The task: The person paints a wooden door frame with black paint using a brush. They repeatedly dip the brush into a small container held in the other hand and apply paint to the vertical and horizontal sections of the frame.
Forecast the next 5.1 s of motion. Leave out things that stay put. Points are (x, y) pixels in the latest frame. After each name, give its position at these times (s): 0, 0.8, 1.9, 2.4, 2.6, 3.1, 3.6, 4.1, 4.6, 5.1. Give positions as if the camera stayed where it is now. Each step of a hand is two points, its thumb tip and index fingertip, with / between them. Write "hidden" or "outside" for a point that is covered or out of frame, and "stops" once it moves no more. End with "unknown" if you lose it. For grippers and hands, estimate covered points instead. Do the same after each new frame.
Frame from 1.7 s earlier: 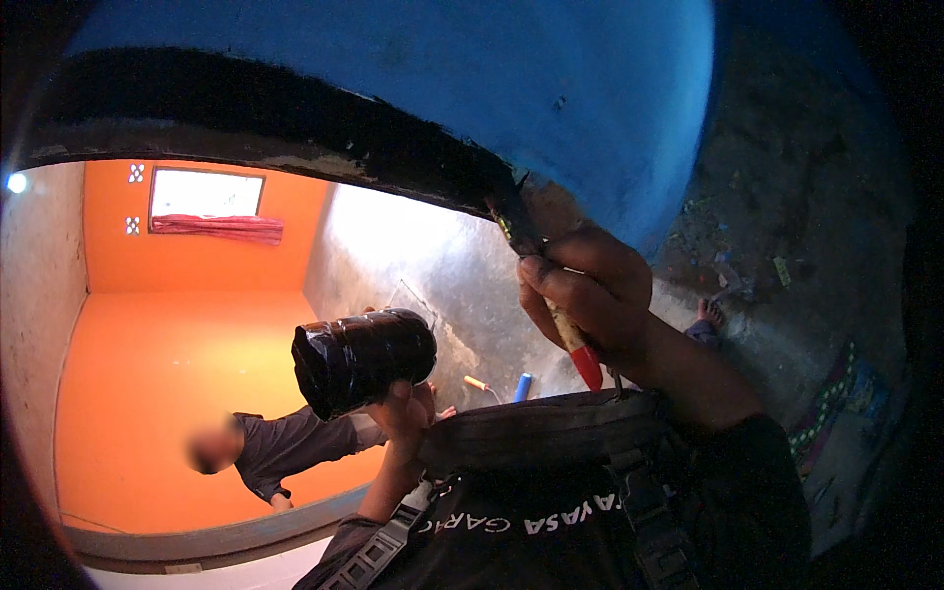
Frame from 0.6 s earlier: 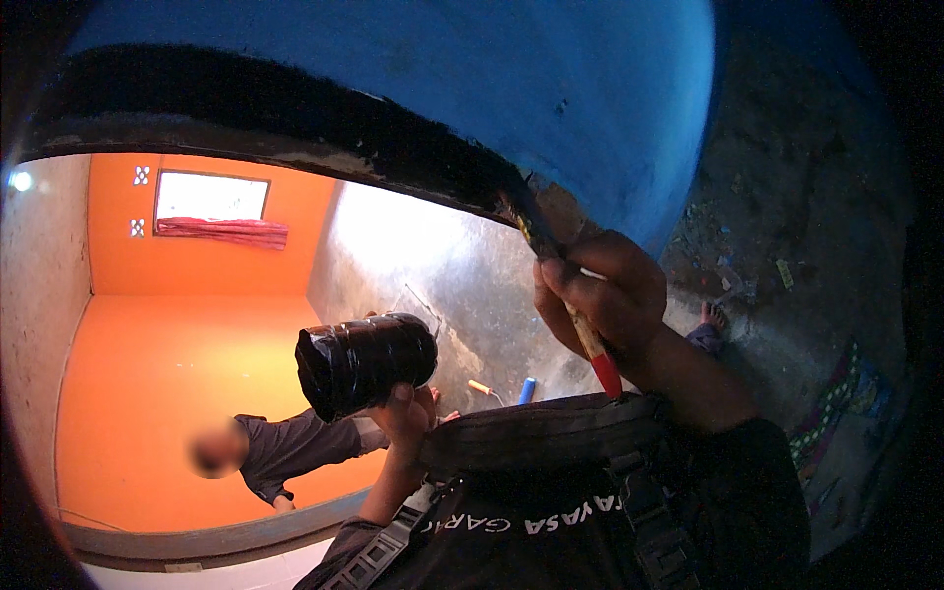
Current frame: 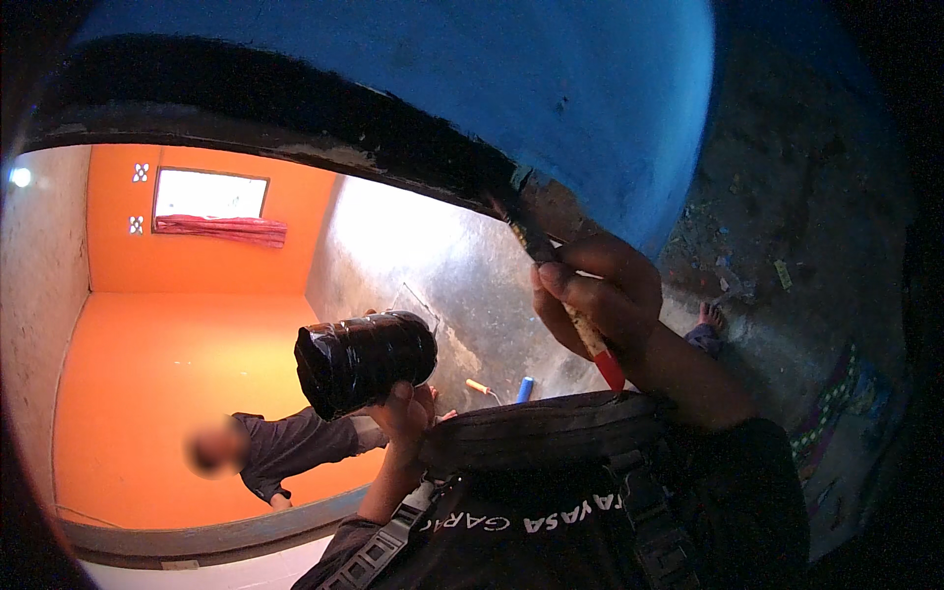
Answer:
paintbrush with red-tipped handle: (561, 288) (576, 300) (626, 149) (630, 122) (630, 170) (584, 115) (596, 183) (565, 155) (470, 56) (448, 95)
black paint container: (366, 363) (375, 368) (403, 363) (407, 360) (409, 363) (404, 379) (432, 423) (485, 475) (470, 432) (436, 372)
left hand: (402, 380)/(381, 346) (421, 383)/(375, 353) (442, 369)/(397, 342) (445, 367)/(404, 343) (449, 368)/(407, 349) (441, 385)/(402, 358) (473, 432)/(429, 398) (531, 473)/(483, 450) (519, 431)/(479, 416) (483, 383)/(444, 360)
right hand: (539, 276)/(548, 282) (562, 301)/(573, 290) (603, 148)/(619, 136) (599, 127)/(628, 125) (601, 165)/(625, 156) (544, 122)/(576, 101) (567, 189)/(570, 177) (537, 157)/(542, 148) (439, 69)/(441, 60) (438, 92)/(407, 99)

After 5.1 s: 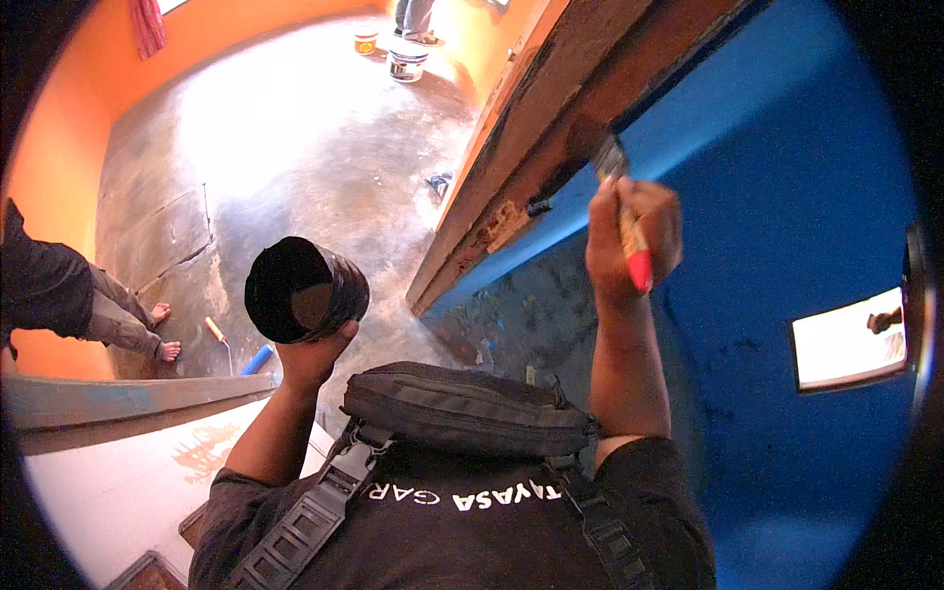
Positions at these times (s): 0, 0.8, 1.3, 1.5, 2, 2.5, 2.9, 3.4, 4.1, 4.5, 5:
paintbrush with red-tipped handle: (621, 202) (585, 244) (593, 237) (562, 228) (580, 239) (587, 265) (588, 235) (590, 245) (569, 249) (567, 249) (598, 222)
black paint container: (305, 292) (319, 278) (308, 280) (308, 281) (302, 283) (294, 288) (301, 285) stops
left hand: (352, 326)/(318, 285) (361, 318)/(329, 270) (350, 320)/(318, 275) (350, 319)/(317, 273) (342, 318)/(315, 278) (337, 323)/(307, 281) (344, 322)/(313, 278) stops
right hand: (605, 186)/(619, 190) (575, 227)/(589, 234) (575, 220)/(588, 230) (553, 213)/(564, 223) (568, 224)/(577, 238) (574, 259)/(590, 266) (587, 234)/(600, 238) (579, 233)/(593, 240) (559, 243)/(568, 250) (557, 242)/(566, 247) (590, 201)/(600, 209)

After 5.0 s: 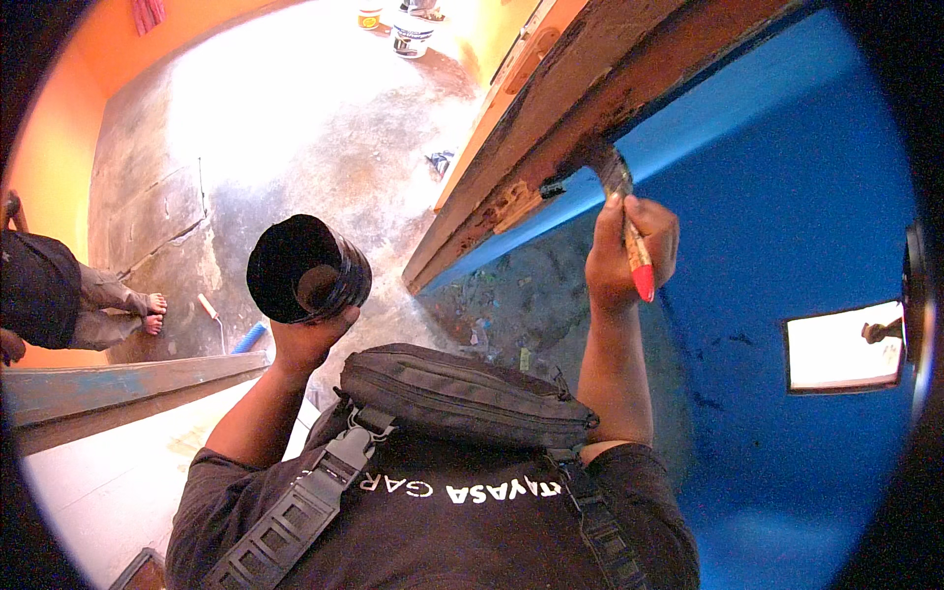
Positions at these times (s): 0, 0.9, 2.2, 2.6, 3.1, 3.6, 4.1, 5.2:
paintbrush with red-tipped handle: (624, 217) (614, 205) (607, 232) (691, 195) (681, 232) (513, 264) (498, 265) (576, 220)
black paint container: (308, 271) (310, 269) (302, 270) (309, 268) (353, 241) (447, 268) (438, 275) (456, 250)
left hand: (353, 314)/(322, 266) (355, 312)/(321, 263) (347, 309)/(317, 265) (352, 307)/(321, 261) (393, 297)/(364, 230) (460, 321)/(423, 209) (453, 324)/(416, 216) (456, 305)/(425, 195)
right hand: (616, 195)/(627, 205) (604, 186)/(612, 195) (597, 215)/(613, 222) (672, 172)/(691, 192) (683, 232)/(700, 219) (482, 293)/(492, 268) (468, 293)/(474, 269) (533, 238)/(541, 209)

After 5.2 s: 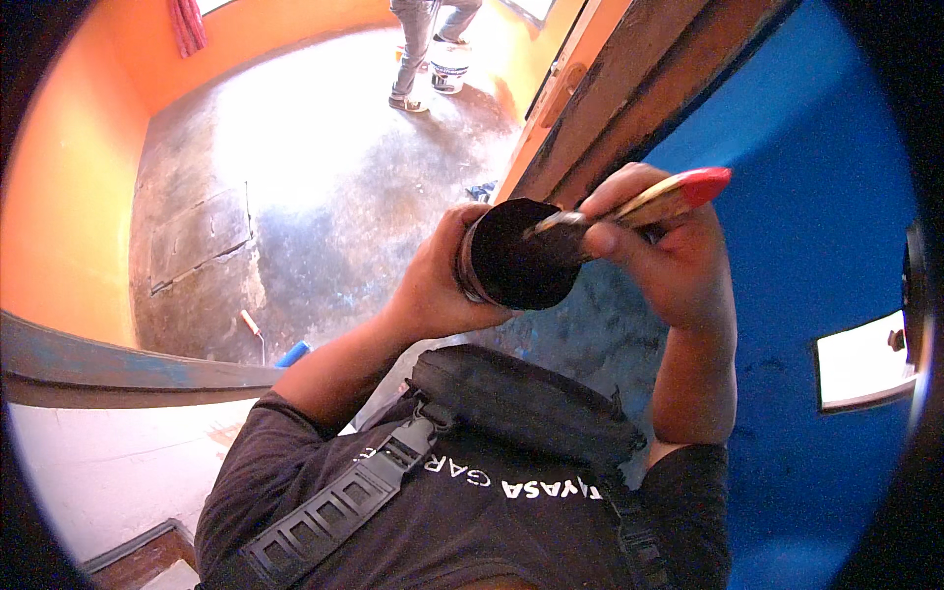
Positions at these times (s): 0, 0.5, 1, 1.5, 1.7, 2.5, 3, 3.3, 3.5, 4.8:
paintbrush with red-tipped handle: (617, 215) (590, 232) (548, 270) (620, 205) (617, 201) (581, 240) (608, 259) (622, 285) (656, 268) (667, 212)
black paint container: (516, 255) (514, 272) (510, 275) (523, 257) (522, 253) (514, 269) (516, 270) (517, 273) (519, 264) (456, 267)
left hand: (515, 304)/(490, 209) (514, 314)/(493, 217) (522, 320)/(493, 217) (519, 312)/(491, 211) (522, 311)/(496, 211) (516, 315)/(498, 237) (520, 327)/(512, 238) (529, 333)/(515, 244) (537, 323)/(515, 239) (491, 316)/(451, 243)
right hand: (586, 229)/(591, 209) (554, 261)/(564, 238) (533, 291)/(541, 267) (609, 204)/(608, 189) (636, 180)/(627, 174) (557, 247)/(558, 239) (578, 268)/(591, 251) (600, 295)/(620, 278) (635, 278)/(655, 260) (648, 198)/(676, 208)

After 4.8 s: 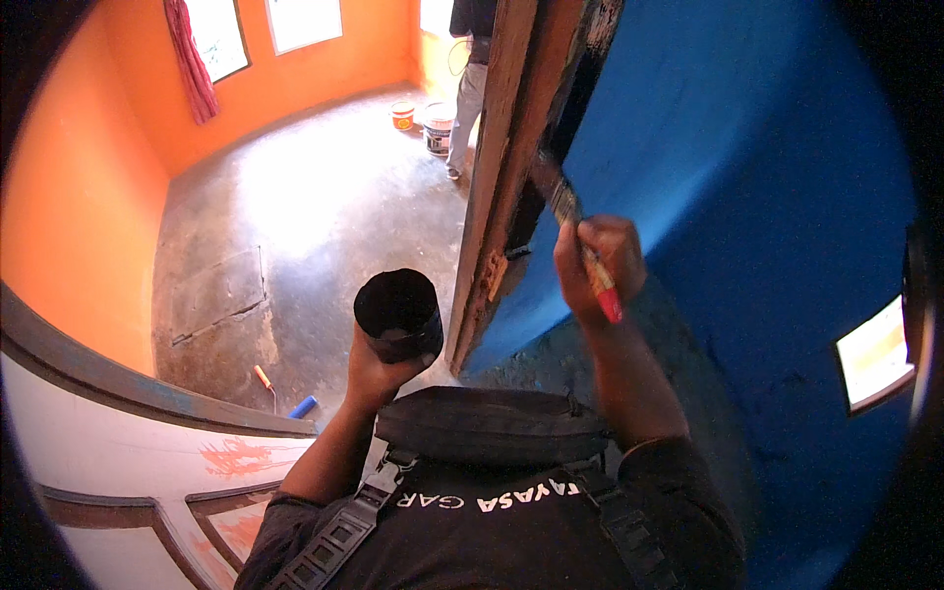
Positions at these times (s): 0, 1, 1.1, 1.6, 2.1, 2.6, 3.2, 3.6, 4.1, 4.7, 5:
paintbrush with red-tipped handle: (578, 236) (635, 127) (628, 151) (626, 139) (577, 223) (645, 112) (593, 251) (579, 224) (565, 239) (553, 244) (553, 243)
left hand: (432, 359)/(395, 294) (430, 362)/(400, 295) (427, 362)/(394, 296) (435, 367)/(398, 300) (435, 368)/(394, 302) (448, 369)/(407, 300) (439, 368)/(402, 308) (434, 366)/(397, 308) (432, 366)/(396, 310) (429, 367)/(397, 306) (424, 367)/(393, 306)
right hand: (559, 226)/(584, 229) (606, 113)/(635, 121) (602, 143)/(627, 153) (605, 123)/(624, 126) (561, 210)/(582, 213) (624, 94)/(648, 102) (579, 242)/(600, 242) (556, 213)/(575, 212) (548, 232)/(565, 236) (542, 235)/(556, 243) (540, 235)/(553, 238)

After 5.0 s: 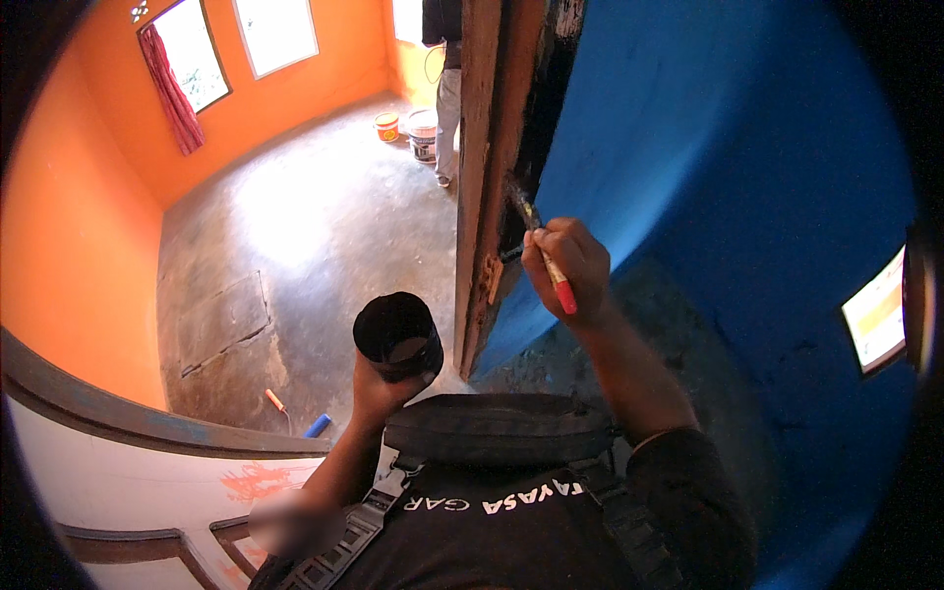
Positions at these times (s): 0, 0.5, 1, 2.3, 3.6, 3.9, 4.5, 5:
paintbrush with red-tipped handle: (541, 242) (555, 249) (556, 230) (597, 153) (572, 136) (522, 217) (311, 536) (182, 545)
black paint container: (397, 338) (394, 338) (393, 339) (387, 340) (372, 350) (348, 386) (293, 459) (255, 490)
left hand: (429, 376)/(393, 320) (426, 377)/(389, 321) (426, 378)/(390, 321) (424, 376)/(386, 321) (407, 382)/(364, 336) (385, 420)/(341, 375) (332, 493)/(287, 445) (288, 524)/(248, 473)
right hand: (528, 235)/(541, 237) (537, 245)/(552, 247) (538, 228)/(552, 233) (578, 136)/(596, 142) (550, 132)/(569, 136) (509, 220)/(522, 235) (302, 499)/(301, 563) (204, 549)/(194, 564)

